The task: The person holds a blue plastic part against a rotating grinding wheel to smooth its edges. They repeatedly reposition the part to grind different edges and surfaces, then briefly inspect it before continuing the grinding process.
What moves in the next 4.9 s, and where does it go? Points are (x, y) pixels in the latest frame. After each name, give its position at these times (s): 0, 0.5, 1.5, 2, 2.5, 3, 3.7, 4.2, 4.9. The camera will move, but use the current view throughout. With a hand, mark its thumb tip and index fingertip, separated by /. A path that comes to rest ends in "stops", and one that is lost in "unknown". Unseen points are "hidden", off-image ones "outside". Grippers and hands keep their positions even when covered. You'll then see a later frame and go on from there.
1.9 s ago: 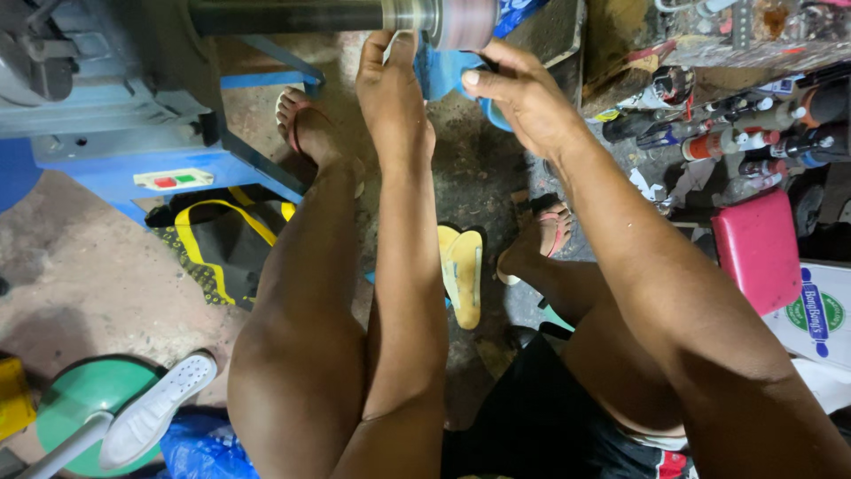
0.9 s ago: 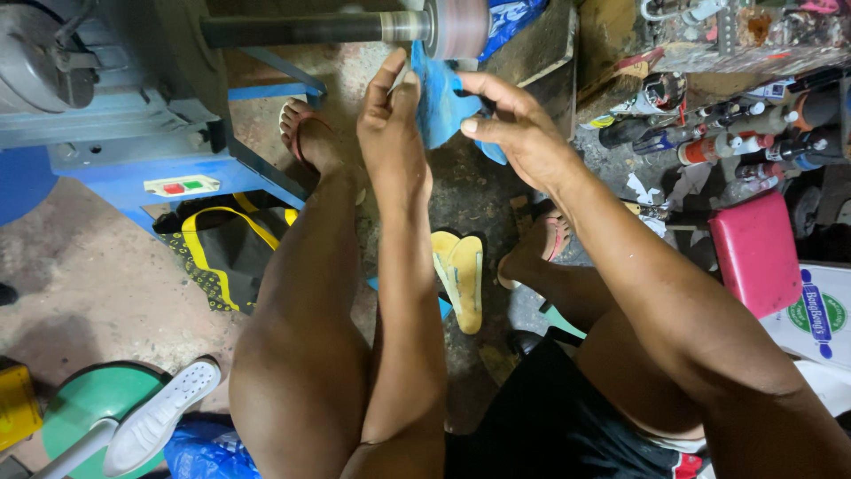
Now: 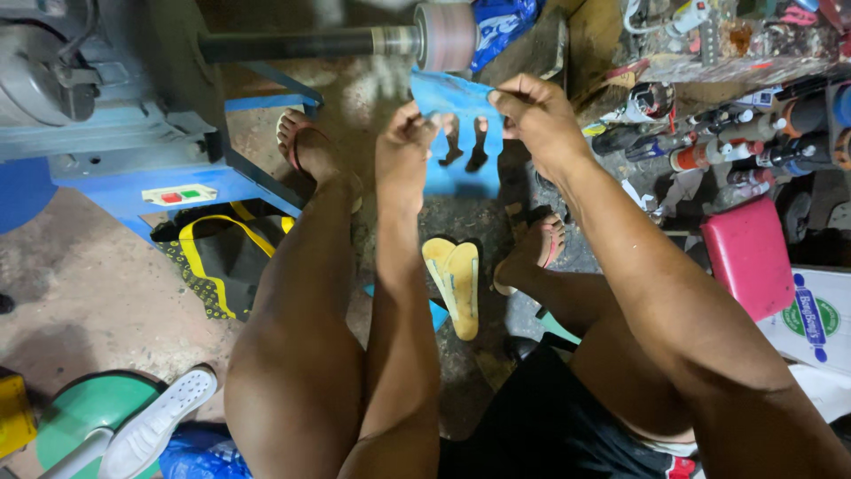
blue plastic sandal upper with straps: (464, 130) (452, 167) (447, 156) (440, 154) (446, 150) (448, 153) (452, 163) (463, 169) (468, 172)
left hand: (435, 120)/(432, 105) (429, 132)/(435, 127) (418, 113)/(414, 90) (411, 124)/(405, 96) (412, 108)/(411, 84) (419, 113)/(416, 95) (424, 117)/(417, 98) (432, 117)/(425, 98) (434, 117)/(425, 92)
right hand: (491, 97)/(491, 103) (470, 145)/(468, 150) (476, 124)/(459, 108) (468, 130)/(443, 113) (478, 115)/(458, 101) (476, 116)/(461, 111) (477, 131)/(453, 116) (490, 118)/(472, 106) (493, 119)/(476, 103)

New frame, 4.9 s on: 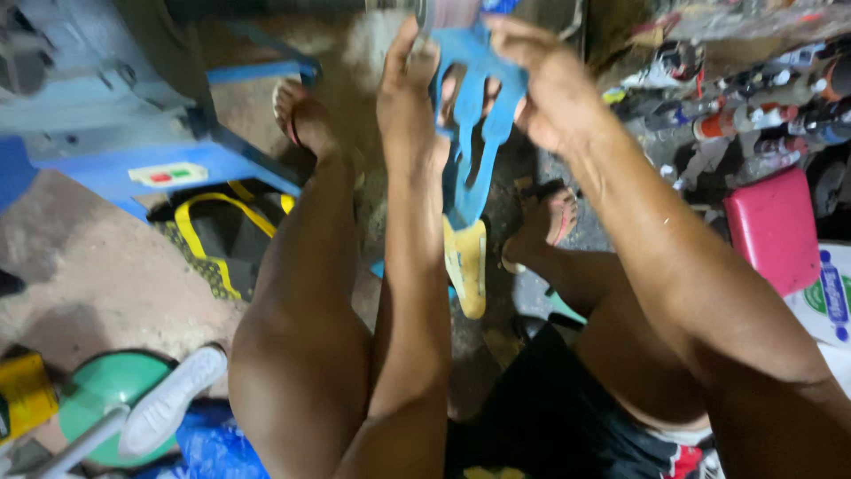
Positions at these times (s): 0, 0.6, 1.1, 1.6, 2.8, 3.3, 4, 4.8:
blue plastic sandal upper with straps: (471, 112) (472, 116) (482, 112) (479, 110) (469, 100) (480, 100) (467, 108) (474, 92)
left hand: (430, 41)/(420, 11) (426, 56)/(416, 26) (437, 56)/(425, 27) (433, 58)/(420, 29) (422, 37)/(416, 4) (431, 48)/(426, 23) (420, 61)/(414, 28) (421, 44)/(422, 18)
right hand: (501, 42)/(481, 24) (496, 47)/(473, 26) (502, 49)/(481, 24) (501, 48)/(474, 25) (496, 15)/(480, 7) (503, 26)/(482, 12) (485, 37)/(466, 28) (503, 9)/(480, 11)

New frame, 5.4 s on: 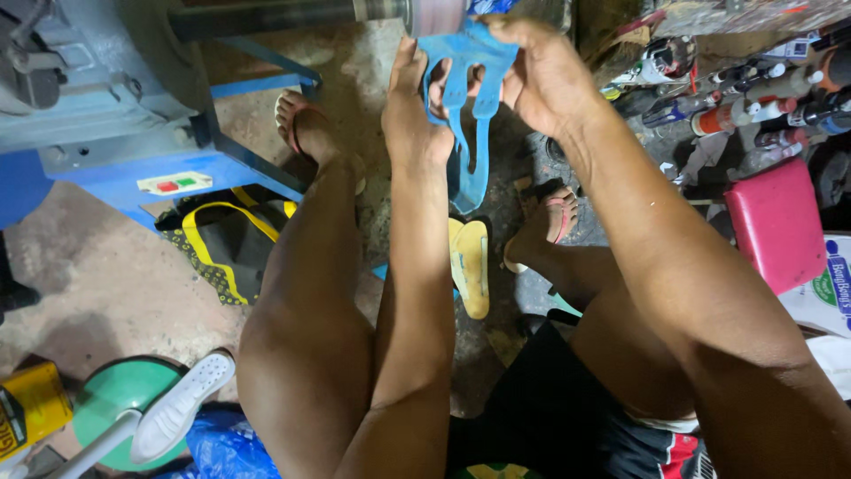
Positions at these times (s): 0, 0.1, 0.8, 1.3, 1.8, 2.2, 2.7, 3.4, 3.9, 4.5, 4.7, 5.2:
blue plastic sandal upper with straps: (464, 96) (462, 93) (455, 105) (465, 123) (464, 122) (469, 100) (476, 95) (473, 93) (464, 94) (451, 91) (440, 102) (423, 112)
left hand: (414, 59)/(415, 34) (412, 54)/(412, 29) (409, 63)/(400, 35) (439, 64)/(440, 70) (432, 67)/(428, 70) (428, 56)/(435, 45) (432, 47)/(440, 42) (421, 46)/(425, 31) (410, 55)/(414, 42) (392, 66)/(395, 55) (387, 71)/(386, 63) (369, 87)/(371, 80)
right hand: (497, 26)/(476, 23) (498, 24)/(479, 18) (485, 34)/(466, 28) (478, 91)/(467, 86) (476, 93)/(464, 83) (492, 34)/(481, 34) (500, 31)/(493, 28) (495, 26)/(494, 23) (481, 29)/(478, 33) (464, 31)/(456, 37) (454, 45)/(442, 46) (433, 61)/(420, 57)

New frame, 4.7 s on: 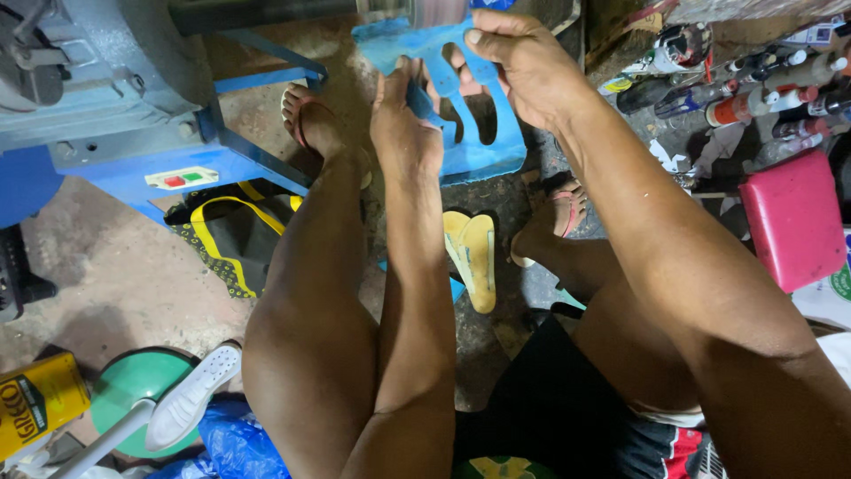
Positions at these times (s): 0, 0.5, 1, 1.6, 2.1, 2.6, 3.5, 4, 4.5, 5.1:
blue plastic sandal upper with straps: (455, 93) (438, 104) (434, 103) (454, 83) (445, 104) (452, 103) (398, 86) (406, 84) (393, 79) (414, 82)
left hand: (401, 62)/(400, 55) (383, 79)/(386, 72) (381, 74)/(386, 71) (408, 33)/(412, 21) (404, 43)/(414, 68) (422, 57)/(414, 31) (348, 24)/(355, 1) (359, 24)/(364, 2) (347, 16)/(357, 0) (361, 19)/outside
right hand: (470, 35)/(458, 36) (448, 51)/(435, 48) (444, 49)/(432, 45) (467, 22)/(450, 18) (468, 70)/(455, 67) (475, 57)/(464, 52) (430, 29)/(419, 23) (439, 33)/(419, 21) (430, 30)/(417, 25) (445, 36)/(414, 16)

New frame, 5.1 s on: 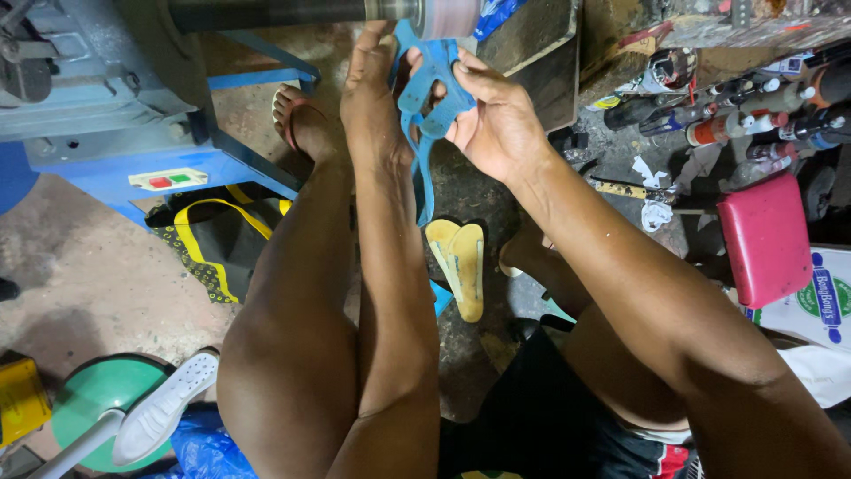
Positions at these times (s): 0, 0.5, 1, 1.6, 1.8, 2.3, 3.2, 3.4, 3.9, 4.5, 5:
blue plastic sandal upper with straps: (427, 104) (428, 107) (425, 107) (452, 95) (475, 99) (433, 70) (405, 84) (403, 80) (395, 88) (406, 80) (407, 79)
left hand: (379, 43)/(388, 20) (389, 57)/(388, 26) (389, 58)/(385, 33) (447, 91)/(446, 84) (466, 89)/(469, 87) (408, 70)/(383, 36) (381, 51)/(355, 16) (376, 46)/(355, 15) (370, 58)/(345, 24) (382, 41)/(358, 6) (383, 52)/(357, 16)
right hand: (460, 65)/(431, 45) (462, 77)/(430, 57) (452, 78)/(427, 57) (478, 111)/(470, 94) (487, 87)/(484, 64) (457, 61)/(452, 51) (429, 56)/(421, 52) (426, 51)/(420, 49) (418, 65)/(410, 57) (434, 54)/(430, 46) (433, 64)/(426, 54)

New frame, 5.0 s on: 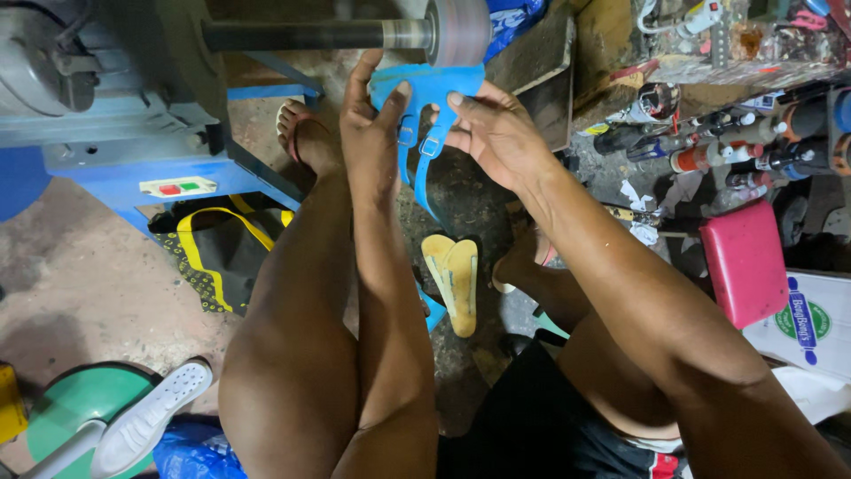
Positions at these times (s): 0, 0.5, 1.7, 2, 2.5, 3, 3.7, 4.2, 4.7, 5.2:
blue plastic sandal upper with straps: (425, 113) (440, 113) (444, 110) (444, 110) (444, 112) (443, 108) (462, 111) (472, 108) (485, 105) (497, 99)
left hand: (403, 86)/(378, 49) (424, 84)/(399, 50) (429, 89)/(395, 48) (430, 83)/(394, 43) (429, 90)/(396, 48) (422, 88)/(383, 46) (427, 89)/(395, 53) (437, 90)/(406, 50) (448, 88)/(406, 49) (456, 89)/(407, 46)
right hand: (453, 100)/(445, 89) (469, 95)/(465, 85) (464, 91)/(461, 87) (467, 86)/(460, 86) (465, 98)/(462, 92) (463, 91)/(459, 85) (488, 92)/(485, 88) (501, 82)/(497, 88) (510, 86)/(506, 89) (526, 79)/(521, 84)

